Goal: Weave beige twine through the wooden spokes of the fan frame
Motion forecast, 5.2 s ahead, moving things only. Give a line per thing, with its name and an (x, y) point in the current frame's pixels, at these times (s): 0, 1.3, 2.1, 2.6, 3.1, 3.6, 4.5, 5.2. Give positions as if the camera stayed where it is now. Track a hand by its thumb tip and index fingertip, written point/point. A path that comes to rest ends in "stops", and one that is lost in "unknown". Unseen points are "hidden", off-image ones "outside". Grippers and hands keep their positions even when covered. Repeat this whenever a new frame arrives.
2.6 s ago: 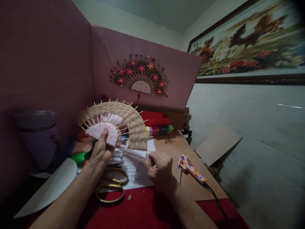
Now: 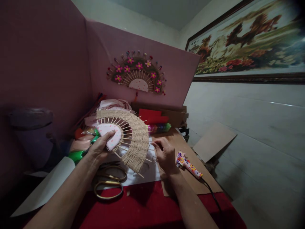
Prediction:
woven fan frame with wooden spokes: (124, 135) (128, 141) (130, 146) (131, 146) (131, 142) (128, 145) (127, 151) (127, 155)
beige twine strand: (152, 144) (154, 141) (155, 141) (158, 142) (158, 140) (156, 143) (157, 139) (158, 140)
left hand: (115, 133)/(116, 129) (117, 135)/(120, 133) (121, 139)/(123, 137) (120, 138)/(123, 135) (121, 133)/(123, 128) (120, 137)/(122, 134) (119, 139)/(120, 137) unknown
right hand: (153, 143)/(153, 144) (156, 140)/(156, 142) (158, 141)/(155, 142) (158, 142)/(157, 143) (160, 141)/(156, 142) (156, 143)/(157, 144) (160, 139)/(160, 141) (157, 140)/(157, 142)

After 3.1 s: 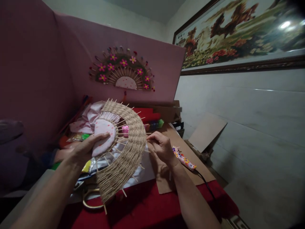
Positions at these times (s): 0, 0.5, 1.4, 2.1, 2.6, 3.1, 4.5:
woven fan frame with wooden spokes: (121, 145) (117, 149) (115, 155) (115, 160) (115, 163) (115, 167) (121, 173)
beige twine strand: (148, 139) (146, 142) (147, 138) (148, 139) (151, 135) (150, 139) (157, 135)
left hand: (108, 137)/(111, 131) (107, 141)/(109, 138) (106, 144)/(107, 141) unknown
right hand: (149, 140)/(146, 141) (146, 142)/(147, 144) (150, 138)/(150, 140) (147, 139)/(148, 142) (152, 135)/(153, 138) (150, 139)/(152, 141) (158, 132)/(158, 132)

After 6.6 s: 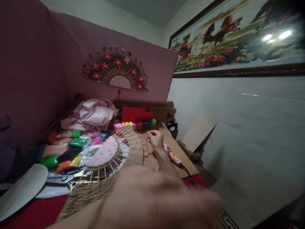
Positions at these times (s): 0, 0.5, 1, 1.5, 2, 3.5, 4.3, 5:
woven fan frame with wooden spokes: (111, 167) (111, 167) (111, 167) (111, 167) (111, 167) (111, 171) (113, 170) (110, 176)
beige twine strand: (147, 142) (146, 139) (141, 139) (141, 140) (140, 137) (147, 136) (144, 131) (142, 134)
right hand: (147, 131)/(148, 133) (147, 131)/(147, 133) (142, 138)/(141, 138) (143, 138)/(142, 139) (143, 137)/(142, 140) (147, 130)/(148, 126) (142, 133)/(141, 132) (143, 135)/(141, 134)

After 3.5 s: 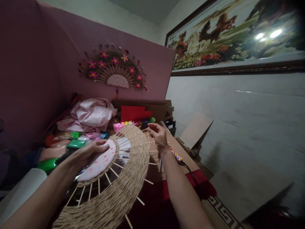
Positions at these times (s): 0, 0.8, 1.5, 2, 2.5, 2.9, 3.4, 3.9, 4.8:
woven fan frame with wooden spokes: (112, 172) (115, 170) (112, 177) (113, 178) (115, 176) (115, 176) (115, 175) (117, 176) (122, 177)
beige twine strand: (148, 135) (145, 131) (142, 133) (143, 134) (144, 134) (145, 132) (144, 130) (144, 130) (148, 130)
left hand: (110, 149)/(111, 145) (109, 149)/(112, 140) (109, 152)/(112, 146) (111, 154)/(117, 145) (109, 154)/(116, 143) (110, 153)/(117, 142) (111, 154)/(118, 142) (111, 156)/(119, 143) (115, 157)/(124, 148)
right hand: (148, 129)/(149, 125) (143, 132)/(142, 131) (144, 134)/(142, 134) (146, 135)/(144, 132) (145, 138)/(143, 135) (144, 137)/(145, 133) (145, 134)/(147, 129) (144, 135)/(145, 131) (148, 133)/(149, 132)

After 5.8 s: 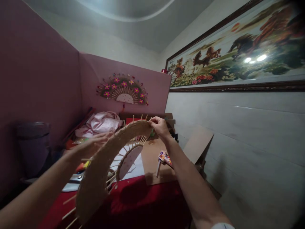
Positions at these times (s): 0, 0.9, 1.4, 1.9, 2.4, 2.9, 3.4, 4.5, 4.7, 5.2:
woven fan frame with wooden spokes: (114, 162) (111, 175) (112, 179) (113, 178) (112, 177) (112, 177) (112, 175) (113, 174) (114, 173) (116, 171)
beige twine strand: (150, 122) (139, 141) (139, 146) (139, 146) (139, 145) (139, 146) (139, 147) (139, 145) (140, 142) (141, 139)
floral hot glue gun: (165, 158) (165, 158) (165, 158) (165, 158) (165, 158) (165, 158) (165, 158) (158, 135) (155, 133) (154, 133)
right hand: (149, 122)/(149, 123) (139, 141)/(140, 141) (141, 148)/(141, 148) (141, 147)/(141, 148) (142, 145)/(140, 146) (142, 146)/(140, 147) (162, 148)/(163, 150) (156, 139)/(156, 145) (153, 138)/(153, 143) (152, 138)/(154, 143)

